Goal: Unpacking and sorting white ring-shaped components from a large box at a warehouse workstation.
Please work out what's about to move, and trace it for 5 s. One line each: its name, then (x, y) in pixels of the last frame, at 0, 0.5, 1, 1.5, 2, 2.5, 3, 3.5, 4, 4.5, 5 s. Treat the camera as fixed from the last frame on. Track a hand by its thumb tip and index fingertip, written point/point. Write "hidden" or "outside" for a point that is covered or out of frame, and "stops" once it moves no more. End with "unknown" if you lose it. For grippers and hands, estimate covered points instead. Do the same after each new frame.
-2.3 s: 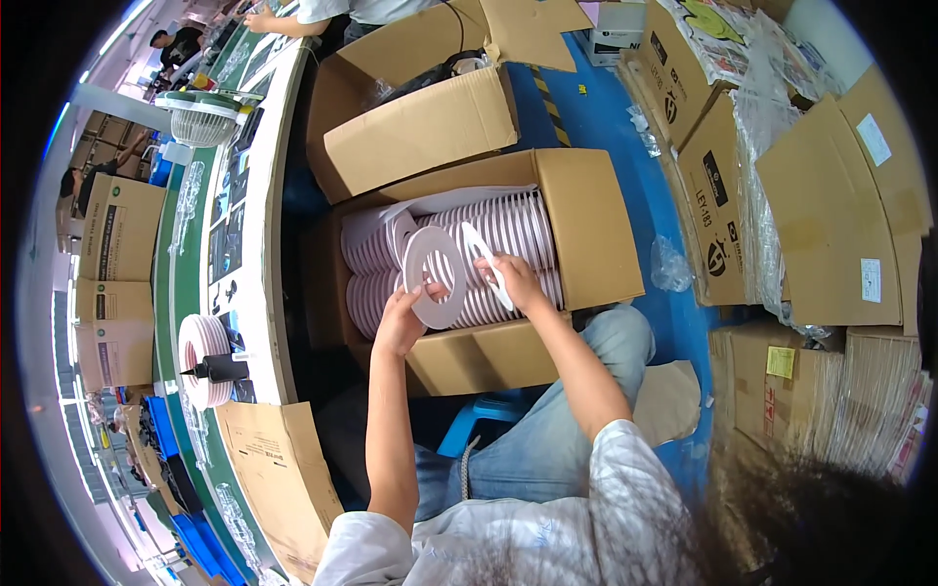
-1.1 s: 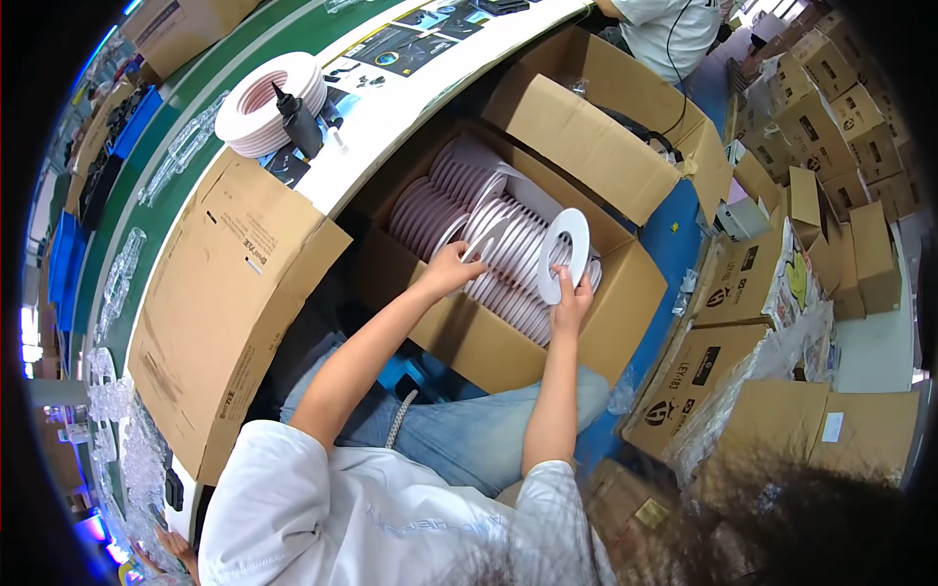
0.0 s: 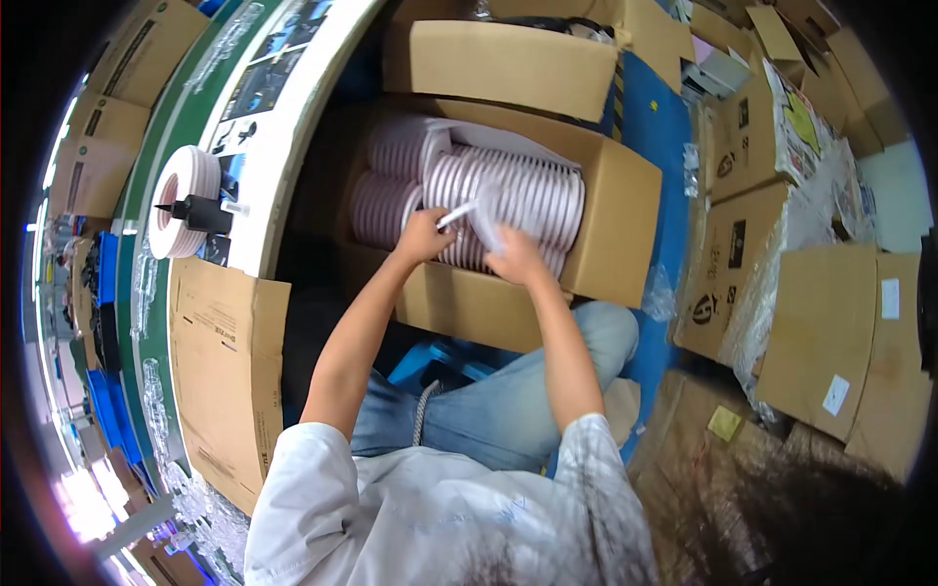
white plastic ring: (456, 214) (457, 223) (450, 235) (435, 191) (481, 208) (450, 157) (439, 164) (405, 189) (473, 194) (488, 211) (463, 117)
white plastic ring: (488, 218) (497, 209) (519, 192) (508, 201) (480, 220) (501, 216) (490, 212) (516, 191) (489, 197) (493, 209) (464, 121)
left hand: (457, 229)/(455, 219) (446, 229)/(448, 200) (441, 235)/(432, 228) (425, 211)/(419, 211) (451, 210)/(445, 202) (436, 211)/(435, 201) (434, 207)/(436, 199) (413, 186)/(410, 192) (443, 190)/(455, 188) (479, 221)/(482, 204) (424, 114)/(407, 77)
right hand: (510, 240)/(520, 234) (480, 249)/(488, 244) (480, 246)/(488, 237) (478, 241)/(486, 230) (485, 235)/(487, 236) (497, 233)/(498, 231) (494, 230)/(497, 230) (532, 207)/(518, 200) (510, 217)/(518, 195) (506, 221)/(535, 193) (523, 210)/(522, 195)

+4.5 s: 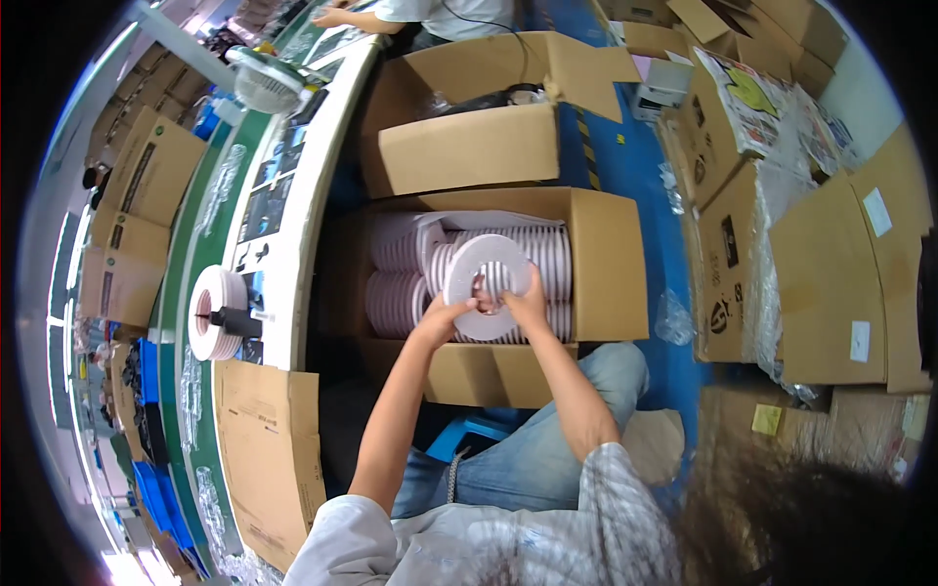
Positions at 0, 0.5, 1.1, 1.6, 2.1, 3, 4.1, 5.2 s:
white plastic ring: (485, 289) (436, 214) (192, 275) (220, 301) (214, 307) (209, 305) stops
white plastic ring: (490, 286) (434, 218) (194, 277) (223, 302) (218, 308) (213, 307) hidden hidden
white plastic ring: hidden hidden hidden hidden hidden hidden (425, 311) (440, 286)
left hand: (475, 299)/(476, 283) (402, 219)/(381, 191) (175, 296)/(171, 300) (216, 318)/(213, 327) (219, 305)/(211, 316) (227, 342)/(215, 312) (433, 307)/(429, 301) (435, 321)/(441, 302)
right hand: (505, 293)/(526, 262) (516, 280)/(513, 267) (516, 308)/(514, 297) (511, 310)/(509, 308) (511, 312)/(508, 310) (504, 316)/(503, 315) (494, 312)/(498, 275) (480, 307)/(476, 314)

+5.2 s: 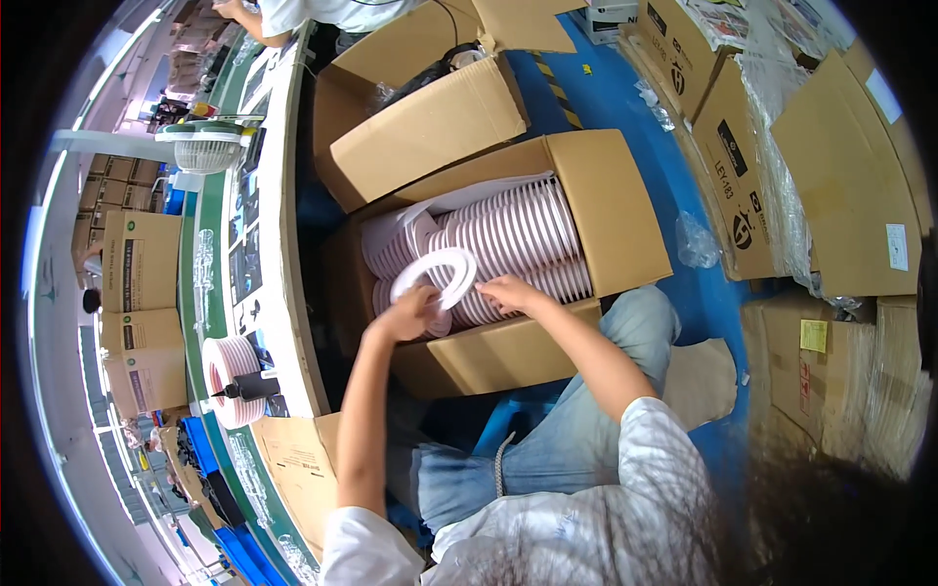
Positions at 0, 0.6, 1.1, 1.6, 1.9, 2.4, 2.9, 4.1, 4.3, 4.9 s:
white plastic ring: (434, 281) (479, 280) (480, 291) (463, 299) (449, 279) (466, 286) (451, 292) (449, 277) (465, 267) (466, 278)
white plastic ring: (437, 284) (487, 279) (497, 266) (504, 266) (499, 264) (511, 256) (487, 241) (511, 213) (501, 227) (498, 234)
left hand: (440, 318)/(441, 296) (493, 304)/(493, 291) (461, 308)/(474, 297) (449, 300)/(459, 292) (428, 284)/(446, 273) (449, 274)/(464, 281) (448, 292)/(452, 298) (461, 296)/(459, 297) stops
right hand: (481, 289)/(481, 296) (480, 279)/(487, 290) (496, 259)/(497, 270) (504, 251)/(495, 262) (513, 241)/(496, 254) (513, 245)/(503, 252) (509, 239)/(488, 241) (514, 238)/(519, 237) (517, 245)/(520, 246) (511, 280)/(518, 268)

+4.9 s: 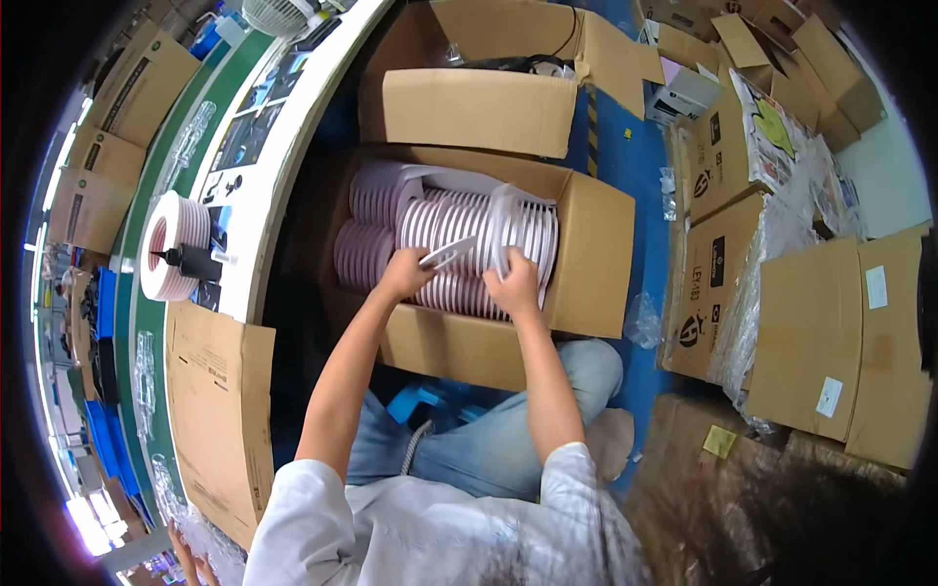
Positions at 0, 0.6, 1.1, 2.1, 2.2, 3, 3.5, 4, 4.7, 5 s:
white plastic ring: (448, 253) (458, 260) (452, 258) (401, 191) (391, 190) (442, 243) (426, 253) (468, 258) (454, 267) (451, 260)
white plastic ring: (506, 230) (539, 243) (519, 246) (492, 262) (483, 262) (479, 268) (471, 234) (465, 250) (448, 271) (445, 265)
left hand: (441, 271)/(436, 265) (438, 279)/(435, 266) (432, 285)/(425, 276) (407, 235)/(399, 226) (416, 242)/(409, 233) (441, 271)/(433, 266) (394, 248)/(415, 249) (416, 257)/(441, 253) (381, 255)/(435, 265) (406, 253)/(433, 255)
right hand: (496, 277)/(506, 269) (491, 280)/(500, 275) (481, 281)/(488, 276) (482, 287)/(490, 283) (479, 287)/(485, 281) (477, 277)/(481, 280) (498, 251)/(488, 243) (483, 262)/(515, 223) (474, 262)/(492, 210) (478, 258)/(495, 211)

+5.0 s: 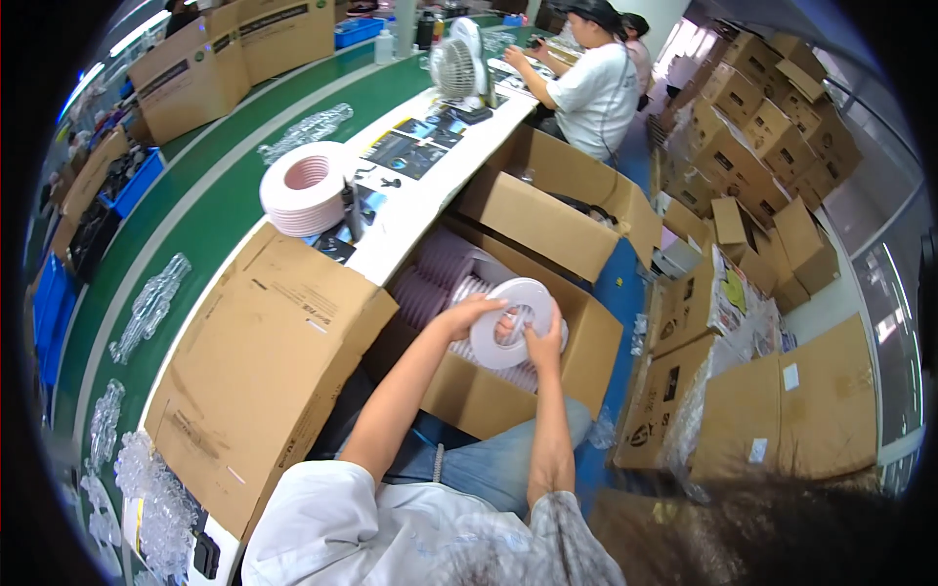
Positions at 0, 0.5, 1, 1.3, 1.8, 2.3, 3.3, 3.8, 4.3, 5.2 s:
white plastic ring: (510, 322) (516, 236) (352, 112) (318, 162) (296, 173) (310, 173) (316, 167) stops
white plastic ring: (513, 322) (519, 239) (351, 117) (319, 166) (298, 178) (311, 178) hidden hidden hidden hidden
white plastic ring: hidden hidden hidden hidden hidden hidden hidden (420, 321) (446, 317) (504, 306)
white plastic ring: hidden hidden hidden hidden hidden hidden hidden hidden (449, 316) (506, 304)
left hand: (505, 301)/(513, 311) (506, 195)/(509, 184) (313, 116)/(304, 112) (299, 161)/(284, 159) (275, 179)/(267, 178) (310, 218)/(311, 189) (507, 262)/(515, 253) (410, 337)/(414, 326) (457, 341)/(449, 330) (450, 328)/(452, 325)
right hand: (530, 327)/(552, 299) (530, 260)/(562, 254) (493, 342)/(491, 342) (487, 354)/(483, 352) (491, 361)/(485, 359) (492, 366)/(488, 366) (487, 340)/(490, 338) (486, 363)/(484, 356) (472, 342)/(462, 345) (503, 326)/(495, 302)

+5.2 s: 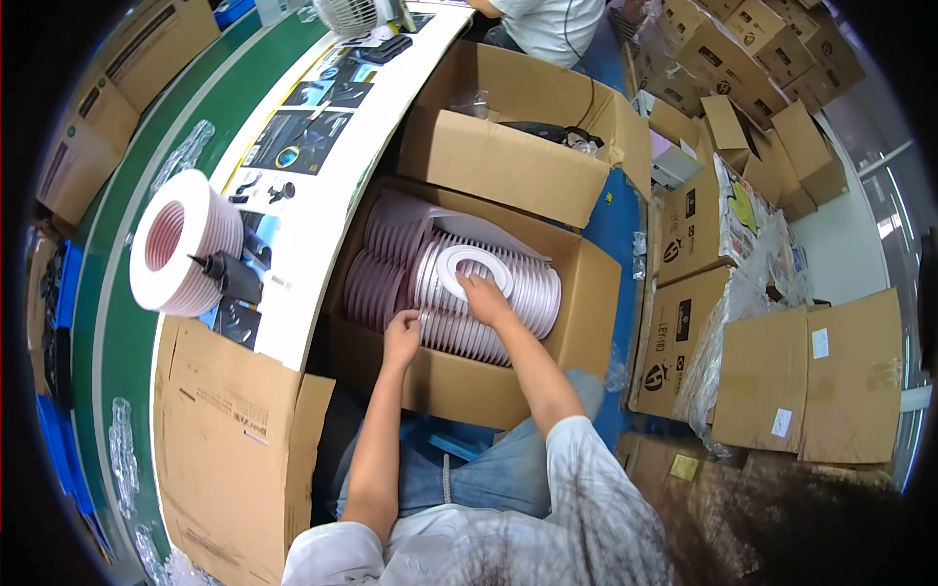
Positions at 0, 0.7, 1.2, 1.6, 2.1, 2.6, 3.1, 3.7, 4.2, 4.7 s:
white plastic ring: (473, 275) (524, 276) (539, 271) (542, 302) (500, 321) (458, 312) (457, 312) (452, 311) (455, 316) (456, 301)
white plastic ring: (475, 272) (527, 273) (540, 268) (545, 300) (505, 320) (521, 320) (525, 314) (547, 284) (548, 294) (570, 278)
left hand: (415, 321)/(417, 314) (445, 336)/(447, 336) (442, 340)/(445, 338) (500, 333)/(495, 312) (505, 347)/(501, 329) (430, 303)/(448, 307) (435, 295)/(448, 305) (437, 293)/(450, 303) (443, 296)/(454, 309) (457, 301)/(451, 298)
right hand: (476, 299)/(461, 274) (529, 306)/(515, 282) (537, 301)/(528, 271) (561, 300)/(555, 295) (519, 319)/(513, 309) (544, 318)/(542, 306) (547, 308)/(535, 301) (552, 277)/(566, 258) (552, 281)/(556, 275) (565, 277)/(564, 284)

